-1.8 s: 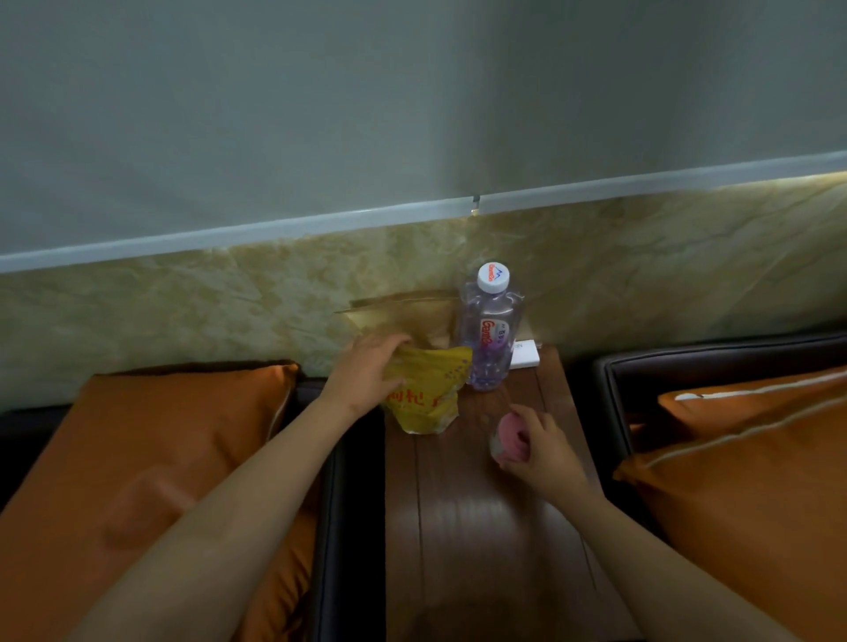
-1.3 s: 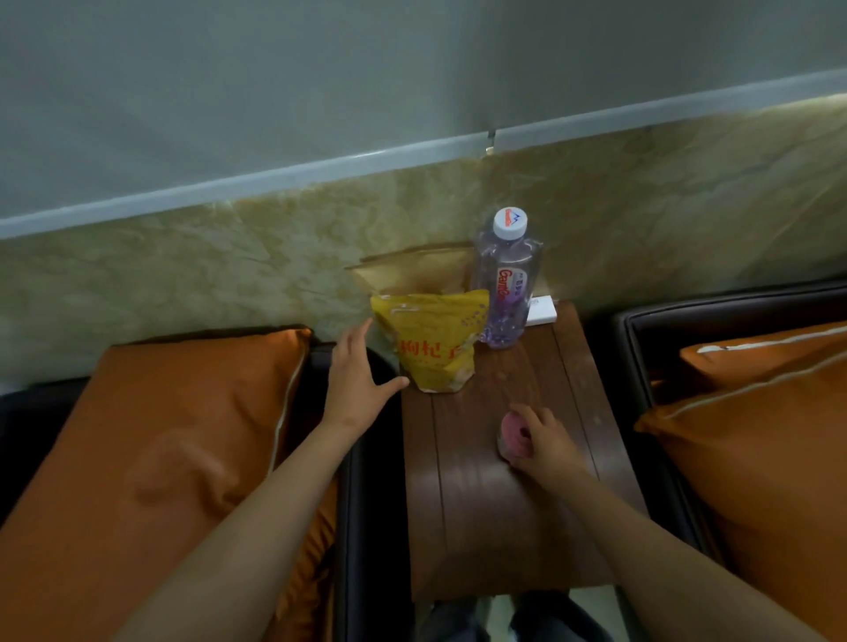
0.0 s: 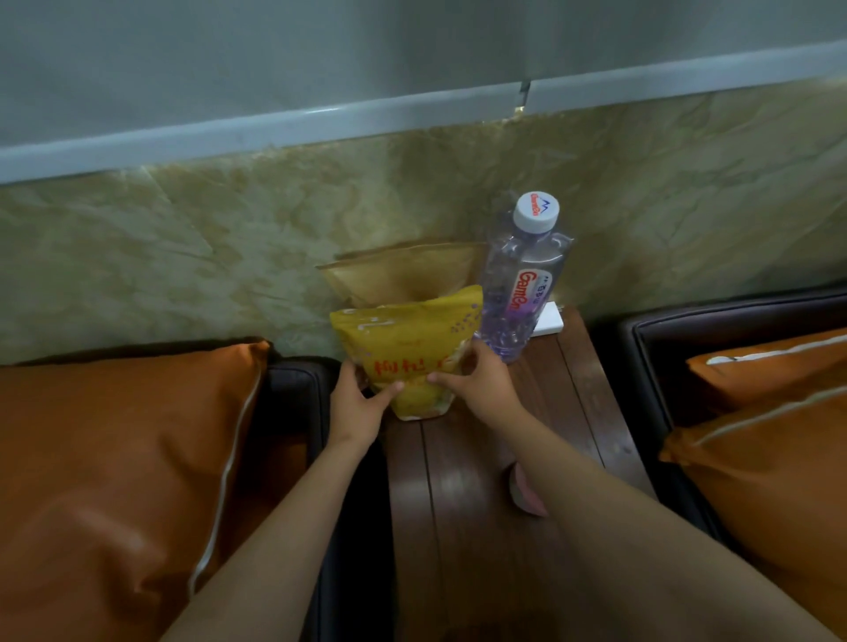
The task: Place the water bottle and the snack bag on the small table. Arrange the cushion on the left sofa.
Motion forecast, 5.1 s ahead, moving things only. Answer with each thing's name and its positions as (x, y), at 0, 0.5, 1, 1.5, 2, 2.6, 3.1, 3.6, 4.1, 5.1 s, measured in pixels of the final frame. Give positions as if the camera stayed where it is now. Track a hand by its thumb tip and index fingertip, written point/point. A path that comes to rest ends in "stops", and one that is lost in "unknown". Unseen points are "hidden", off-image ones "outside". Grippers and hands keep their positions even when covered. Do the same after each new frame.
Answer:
yellow snack bag: (410, 353) (431, 370) (417, 353) (418, 360) stops
small pink roll: (525, 491) (525, 491) (525, 491) (529, 476) (557, 411) (544, 352) (556, 348) stops
left hand: (401, 386)/(375, 353) (417, 403)/(392, 374) (417, 409)/(363, 382) (528, 504)/(499, 459) (557, 455)/(539, 425) (568, 400)/(544, 370) (542, 417)/(530, 372) (537, 531)/(531, 450) outside unknown
right hand: (428, 380)/(451, 355) (446, 396)/(467, 373) (455, 400)/(478, 370) (532, 494)/(544, 432) (584, 426)/(576, 385) (584, 372)/(572, 343) (575, 411)/(567, 358) (612, 527)/(611, 438) outside outside

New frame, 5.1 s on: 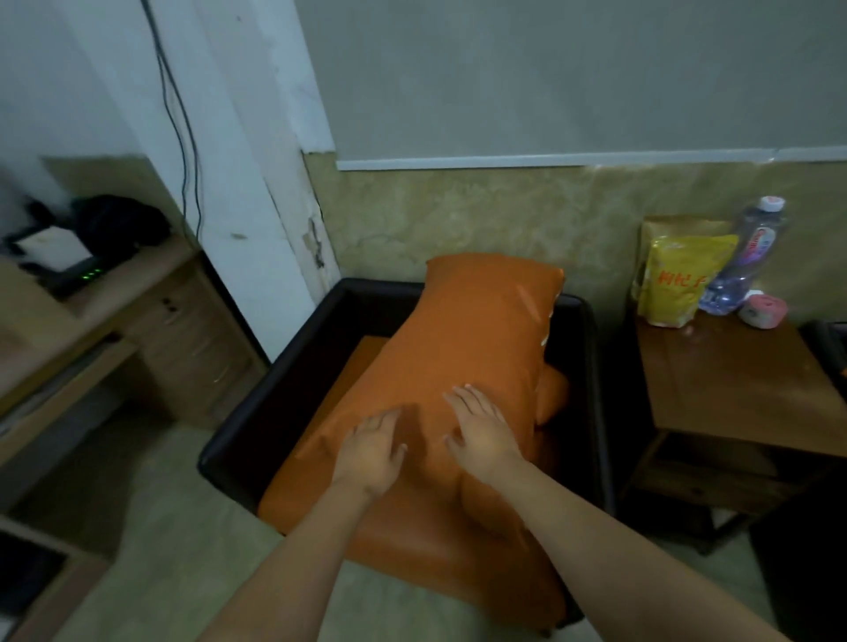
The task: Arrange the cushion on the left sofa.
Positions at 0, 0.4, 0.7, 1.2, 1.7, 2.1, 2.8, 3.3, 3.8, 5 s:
large orange cushion: (450, 377) (450, 377) (450, 377) (450, 377) (450, 377) (476, 403) (469, 380) (369, 344) (342, 368) (370, 339)
small orange cushion: hidden hidden hidden hidden hidden hidden hidden (419, 364) (419, 364) (452, 397)
left hand: (405, 435)/(399, 399) (378, 408)/(367, 376) (382, 342)/(369, 327) (416, 307)/(411, 324) (416, 307)/(404, 333) (420, 323)/(407, 340) (405, 305)/(409, 313) (298, 273)/(301, 284) (326, 312)/(300, 296) (479, 441)/(484, 406)
right hand: (446, 425)/(446, 383) (405, 380)/(410, 346) (398, 321)/(404, 296) (435, 301)/(448, 285) (448, 306)/(473, 292) (470, 318)/(519, 324) (509, 313)/(510, 326) (395, 278)/(391, 292) (341, 333)/(374, 335) (498, 428)/(539, 438)

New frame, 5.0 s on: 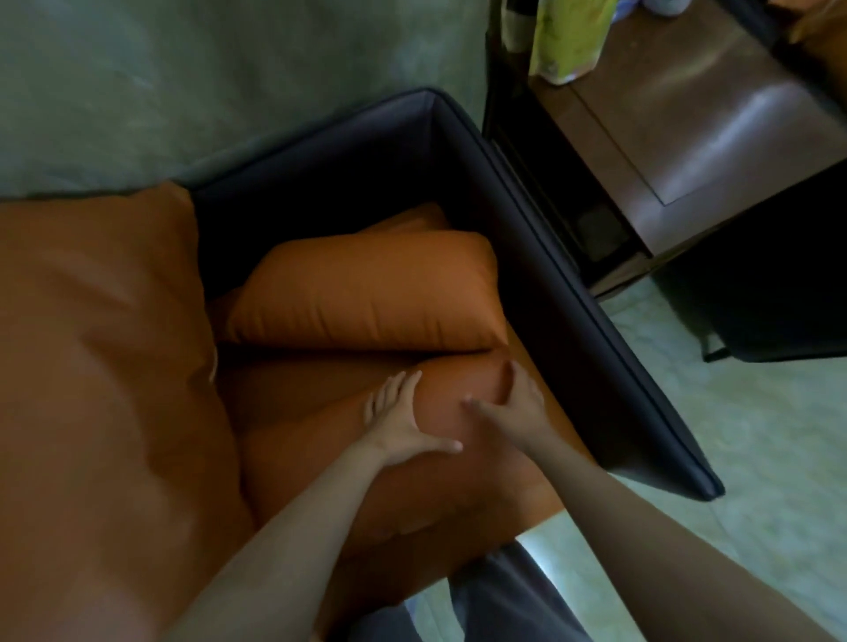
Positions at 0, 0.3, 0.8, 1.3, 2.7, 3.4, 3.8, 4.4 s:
small orange cushion: (397, 450) (414, 441) (416, 481) (461, 522) (458, 425) (561, 476) (570, 499) (533, 445)
left hand: (462, 445)/(417, 367) (437, 395)/(406, 362) (467, 453)/(436, 393) (451, 573)/(479, 460) (451, 426)/(467, 351) (556, 420)/(542, 371) (490, 345)/(477, 311) (390, 365)/(384, 266)
right hand: (464, 396)/(511, 357) (468, 353)/(500, 337) (506, 415)/(537, 407) (573, 458)/(603, 462) (476, 440)/(511, 379) (551, 491)/(603, 439) (440, 441)/(502, 369) (431, 402)/(477, 342)

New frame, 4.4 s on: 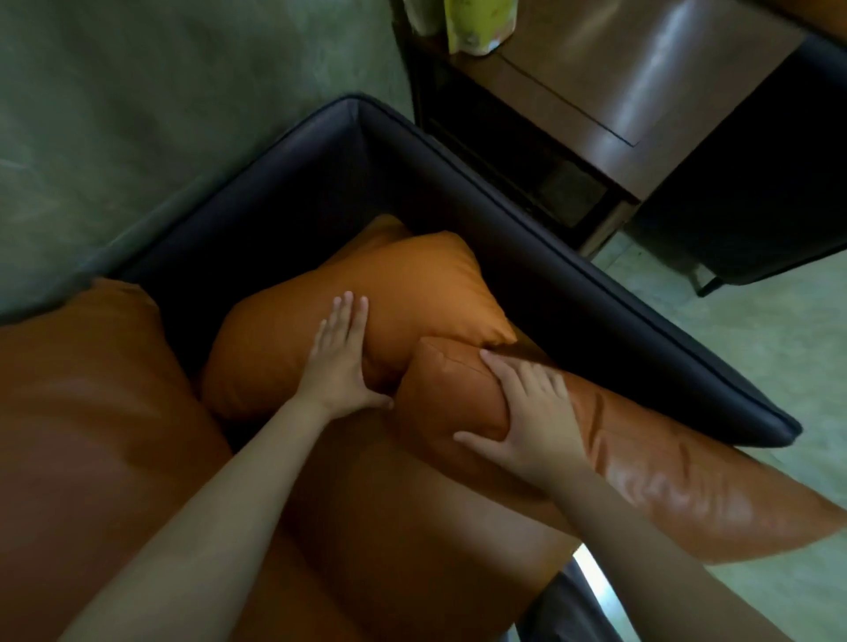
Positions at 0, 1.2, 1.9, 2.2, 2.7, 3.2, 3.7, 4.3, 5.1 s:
small orange cushion: (596, 450) (535, 367) (512, 355) (511, 345) (531, 352) (540, 361) (530, 355) stops
small orange cushion: (351, 318) (305, 242) (291, 257) (292, 262) (374, 423) (367, 428) (368, 561) outside outside
left hand: (397, 401)/(359, 294) (313, 267)/(252, 207) (351, 283)/(218, 271) (351, 313)/(229, 299) (407, 425)/(294, 429) (390, 429)/(284, 432) (367, 572)/(271, 548) unknown
right hand: (457, 431)/(486, 348) (484, 255)/(544, 214) (457, 368)/(527, 284) (473, 357)/(518, 283) (506, 373)/(539, 299) (514, 386)/(552, 309) (391, 532)/(445, 449) unknown

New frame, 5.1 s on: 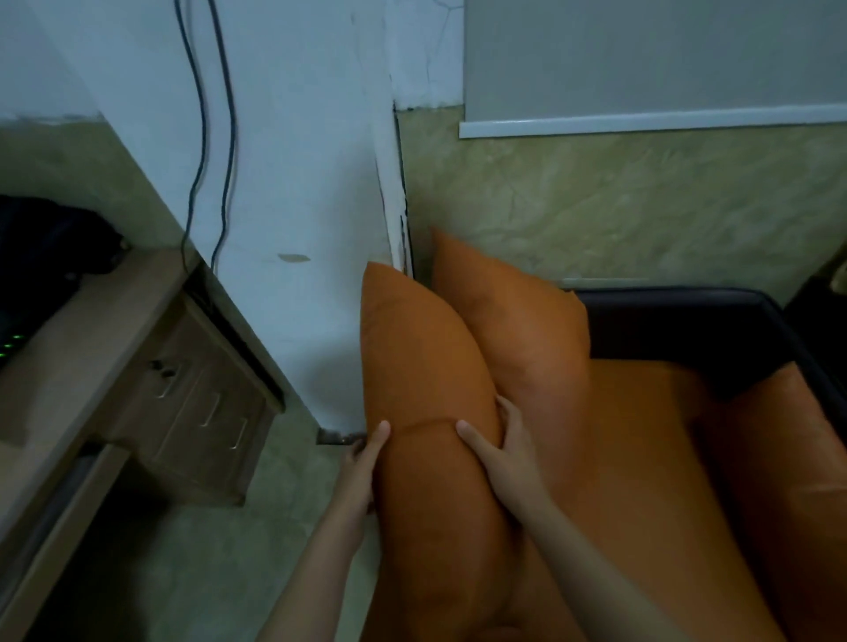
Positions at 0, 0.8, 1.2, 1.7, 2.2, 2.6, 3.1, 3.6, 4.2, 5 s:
large orange cushion: (529, 384) (529, 384) (495, 429) (530, 430) (644, 467) (688, 483) stops
small orange cushion: (434, 450) (335, 459) (318, 467) (377, 445) (524, 433) (623, 463) (515, 478) (487, 457) (487, 454) (484, 475)
left hand: (394, 423)/(384, 432) (289, 433)/(294, 438) (263, 439)/(272, 447) (325, 410)/(333, 416) (518, 403)/(488, 404) (620, 421)/(558, 426) (511, 453)/(462, 447) (487, 497)/(455, 485) (499, 522)/(436, 502) (483, 600)/(453, 592)
right hand: (454, 418)/(495, 391) (391, 427)/(405, 418) (430, 500)/(470, 459) (521, 488)/(523, 479) (725, 484)/(729, 487) (692, 421)/(687, 411) (547, 457)/(566, 433) (479, 507)/(502, 485) (493, 538)/(514, 514) (502, 589)/(516, 551)

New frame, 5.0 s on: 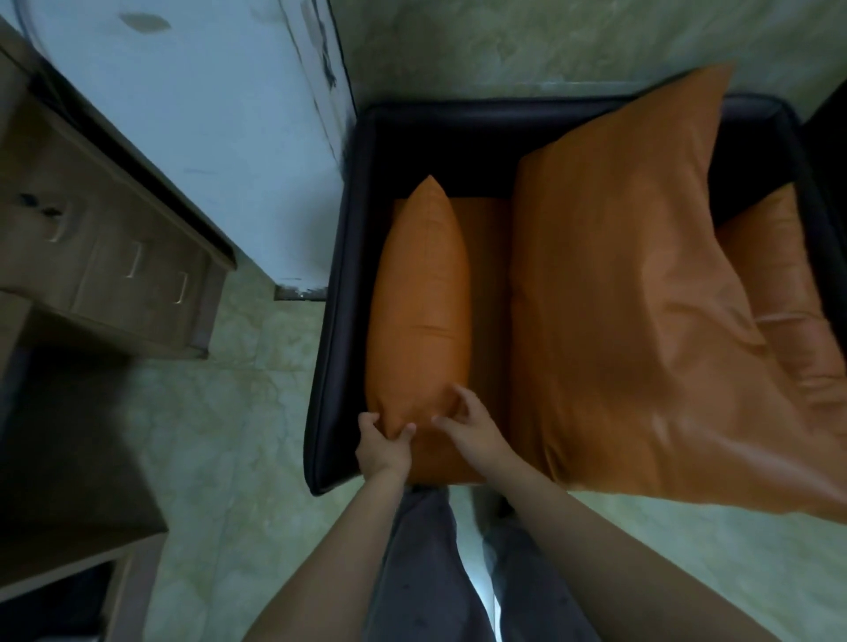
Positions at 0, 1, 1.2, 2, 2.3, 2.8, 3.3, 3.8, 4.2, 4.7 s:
large orange cushion: (642, 318) (642, 318) (642, 318) (623, 307) (623, 308) (619, 303) (639, 286) (687, 169) (664, 48) (611, 99)
small orange cushion: (420, 311) (441, 260) stops
left hand: (410, 423)/(382, 418) (490, 374)/(465, 345) (588, 340)/(556, 312) (735, 224)/(734, 222) (729, 229)/(744, 226) (705, 234)/(700, 234) (680, 138)/(669, 145) outside outside outside
right hand: (426, 413)/(448, 382) (569, 353)/(592, 311) (654, 323)/(688, 286) (727, 346)/(769, 326) (727, 352)/(766, 338) (831, 331)/(753, 360) (796, 283)/(819, 292) outside outside outside

